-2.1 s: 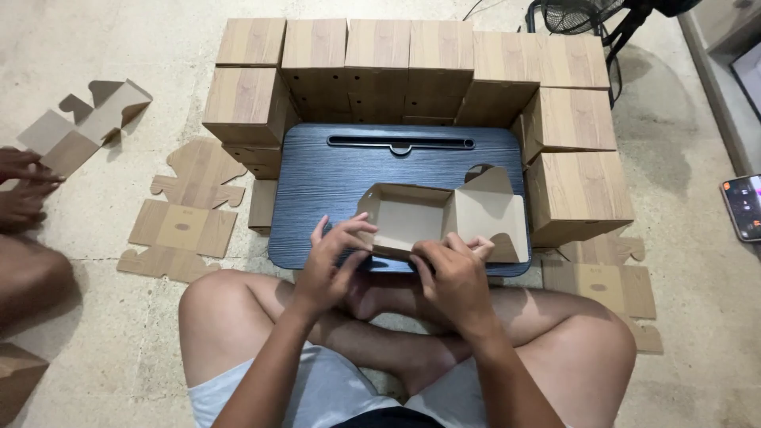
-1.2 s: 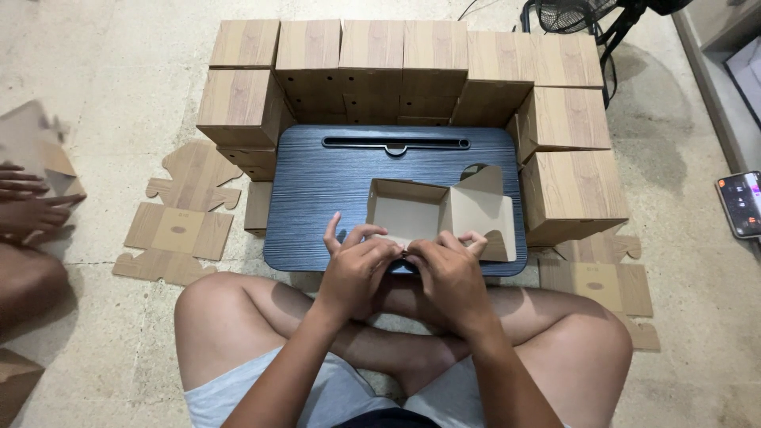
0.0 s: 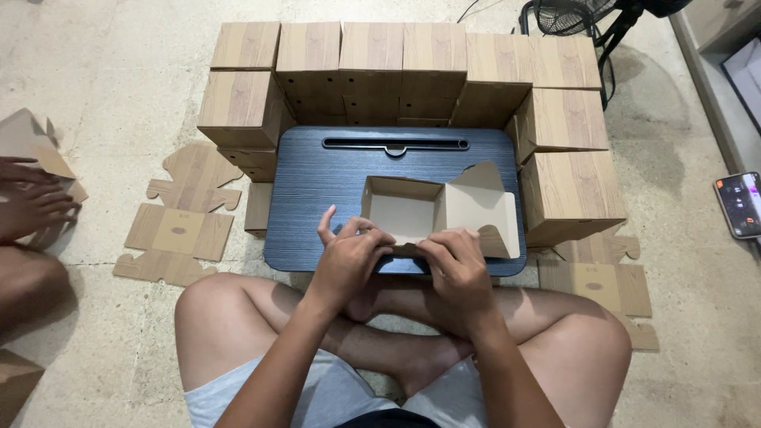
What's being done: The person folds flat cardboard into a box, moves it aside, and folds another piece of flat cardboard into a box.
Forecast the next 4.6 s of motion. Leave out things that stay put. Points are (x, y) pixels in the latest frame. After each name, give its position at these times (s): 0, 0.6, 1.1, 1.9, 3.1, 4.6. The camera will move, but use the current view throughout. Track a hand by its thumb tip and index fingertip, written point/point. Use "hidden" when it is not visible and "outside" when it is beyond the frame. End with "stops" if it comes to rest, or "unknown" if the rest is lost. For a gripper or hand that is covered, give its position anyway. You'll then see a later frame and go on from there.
wood-grain cardboard box: (426, 216) (426, 216) (409, 221) (407, 281) (411, 287) (392, 259)
left hand: (389, 248)/(393, 244) (392, 250)/(395, 245) (411, 261)/(360, 233) (374, 325)/(367, 210) (390, 337)/(396, 230) (405, 278)/(338, 195)
right hand: (420, 245)/(416, 246) (419, 252)/(416, 255) (413, 245)/(407, 250) (463, 276)/(452, 257) (449, 292)/(431, 255) (401, 283)/(437, 208)

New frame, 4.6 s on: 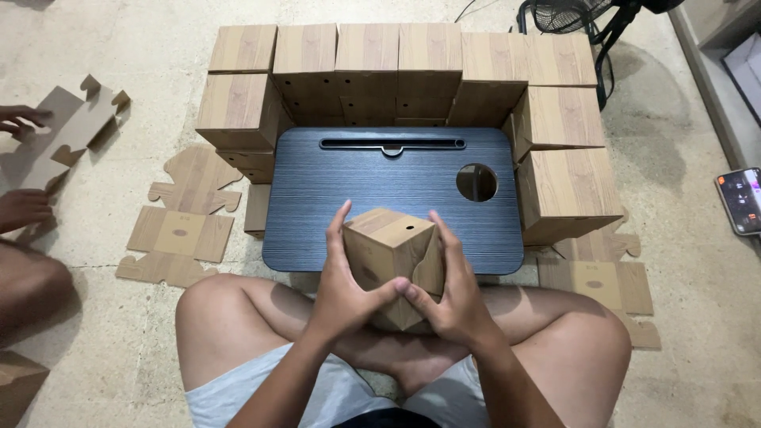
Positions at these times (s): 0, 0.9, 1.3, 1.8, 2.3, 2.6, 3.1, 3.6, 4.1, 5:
wood-grain cardboard box: (392, 262) (397, 273) (398, 272) (403, 273) (395, 266) (400, 271) (398, 270) (397, 270) (394, 269) (404, 272)
left hand: (405, 281)/(338, 198) (377, 261)/(368, 217) (372, 257)/(373, 223) (376, 258)/(377, 222) (367, 251)/(367, 219) (367, 251)/(371, 220) (367, 246)/(392, 233) (363, 248)/(401, 250) (351, 243)/(407, 236) (379, 309)/(352, 212)
right hand: (402, 286)/(437, 211) (413, 284)/(397, 272) (423, 291)/(426, 286) (441, 288)/(420, 275) (429, 280)/(412, 283) (483, 296)/(445, 214) (445, 304)/(429, 222) (435, 334)/(425, 236) (421, 334)/(409, 255) (427, 277)/(434, 215)

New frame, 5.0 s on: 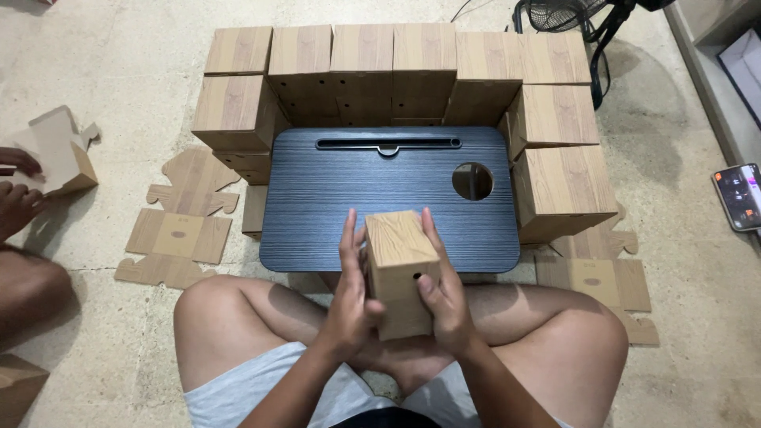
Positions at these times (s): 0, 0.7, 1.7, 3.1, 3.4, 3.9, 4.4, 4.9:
wood-grain cardboard box: (400, 271) (390, 283) (395, 281) (391, 267) (325, 257) (239, 205) (241, 201) (247, 187)
left hand: (373, 308)/(348, 212) (373, 274)/(368, 223) (381, 278)/(370, 218) (414, 335)/(384, 294) (356, 315)/(299, 280) (267, 232)/(213, 214) (275, 228)/(228, 207) (276, 235)/(219, 210)
right hand: (422, 276)/(429, 214) (417, 276)/(410, 222) (435, 282)/(417, 221) (378, 311)/(396, 234) (374, 321)/(390, 242) (386, 270)/(395, 226) (379, 268)/(383, 228) (445, 274)/(446, 261)

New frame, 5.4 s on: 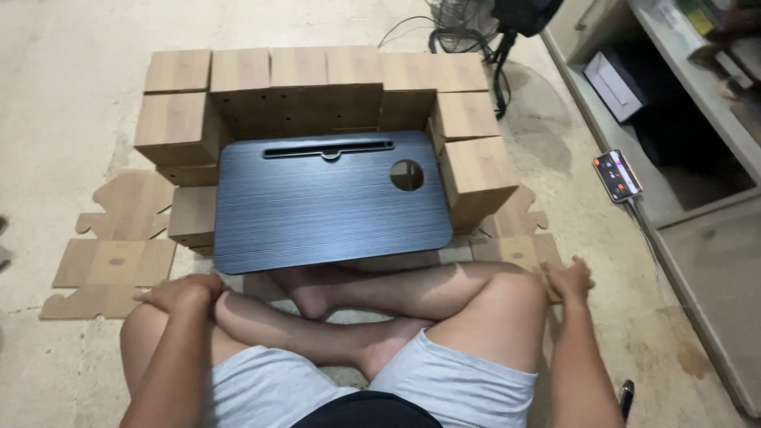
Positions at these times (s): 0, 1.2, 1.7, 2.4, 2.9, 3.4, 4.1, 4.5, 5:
flat die-cut cardboard box blank: (517, 252) (517, 253) (547, 244) (260, 248) (282, 186) (319, 183) (305, 178) (308, 186) (309, 186)
left hand: (216, 280)/(196, 289) (207, 261)/(189, 286) (176, 258)/(173, 272) (383, 322)/(348, 269) (255, 221)/(262, 224) (287, 211)/(256, 182) (338, 208)/(324, 181) stops
right hand: (543, 262)/(575, 259) (557, 260)/(564, 268) (621, 241)/(628, 258) (509, 244)/(517, 263) (346, 218)/(345, 182) (373, 215)/(384, 191) (373, 205)/(388, 168) (337, 246)/(347, 204) (337, 214)/(357, 180)

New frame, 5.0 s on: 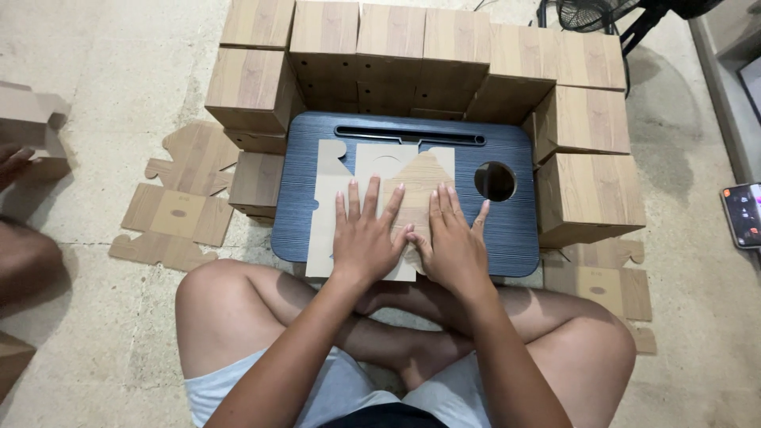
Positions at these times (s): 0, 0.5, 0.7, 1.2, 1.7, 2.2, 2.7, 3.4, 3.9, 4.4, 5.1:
flat die-cut cardboard box blank: (385, 213) (386, 213) (385, 212) (386, 211) (384, 213) (400, 214) (405, 210) (402, 212) (403, 214) (404, 213) (395, 212)
left hand: (413, 226)/(401, 188) (414, 225)/(401, 188) (413, 224)/(400, 187) (412, 223)/(397, 187) (334, 207)/(308, 189) (408, 261)/(388, 227) (415, 243)/(383, 199) (414, 242)/(378, 200) (410, 261)/(377, 214) (386, 251)/(358, 202) (337, 234)/(333, 206)
right hand: (405, 234)/(432, 196) (408, 231)/(436, 194) (411, 265)/(436, 227) (412, 240)/(437, 199) (393, 270)/(411, 213) (408, 248)/(409, 217) (400, 254)/(392, 223) (402, 253)/(392, 228) (402, 254)/(392, 225) (405, 268)/(413, 205) (489, 256)/(521, 219)

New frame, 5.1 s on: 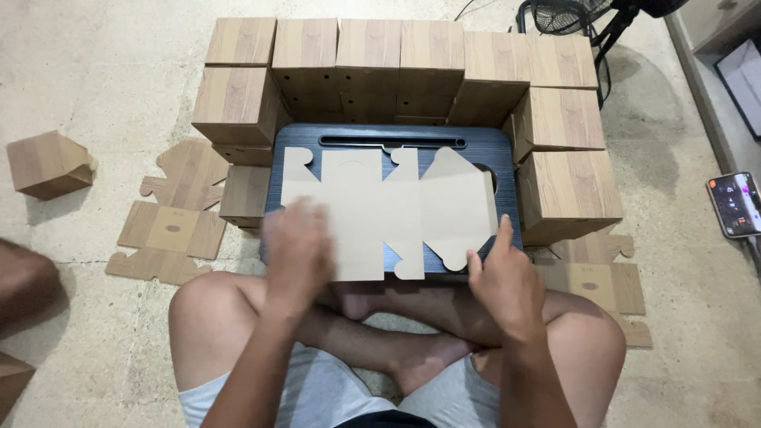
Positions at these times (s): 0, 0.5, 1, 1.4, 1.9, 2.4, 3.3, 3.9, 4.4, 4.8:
flat die-cut cardboard box blank: (380, 214) (378, 216) (380, 218) (380, 217) (378, 217) (380, 218) (381, 215) (383, 215) (381, 213) (382, 233)
left hand: (326, 239)/(320, 211) (432, 268)/(420, 217) (427, 243)/(420, 224) (425, 242)/(419, 222) (426, 241)/(421, 221) (427, 238)/(425, 220) (430, 231)/(430, 201) (407, 221)/(417, 196) (389, 221)/(389, 194) (399, 238)/(397, 207)
right hand: (474, 253)/(503, 215) (464, 268)/(453, 234) (453, 252)/(459, 219) (449, 252)/(459, 213) (453, 248)/(464, 195) (447, 216)/(468, 171) (434, 231)/(452, 202) (436, 238)/(438, 213) (430, 262)/(415, 245) (431, 246)/(435, 249)

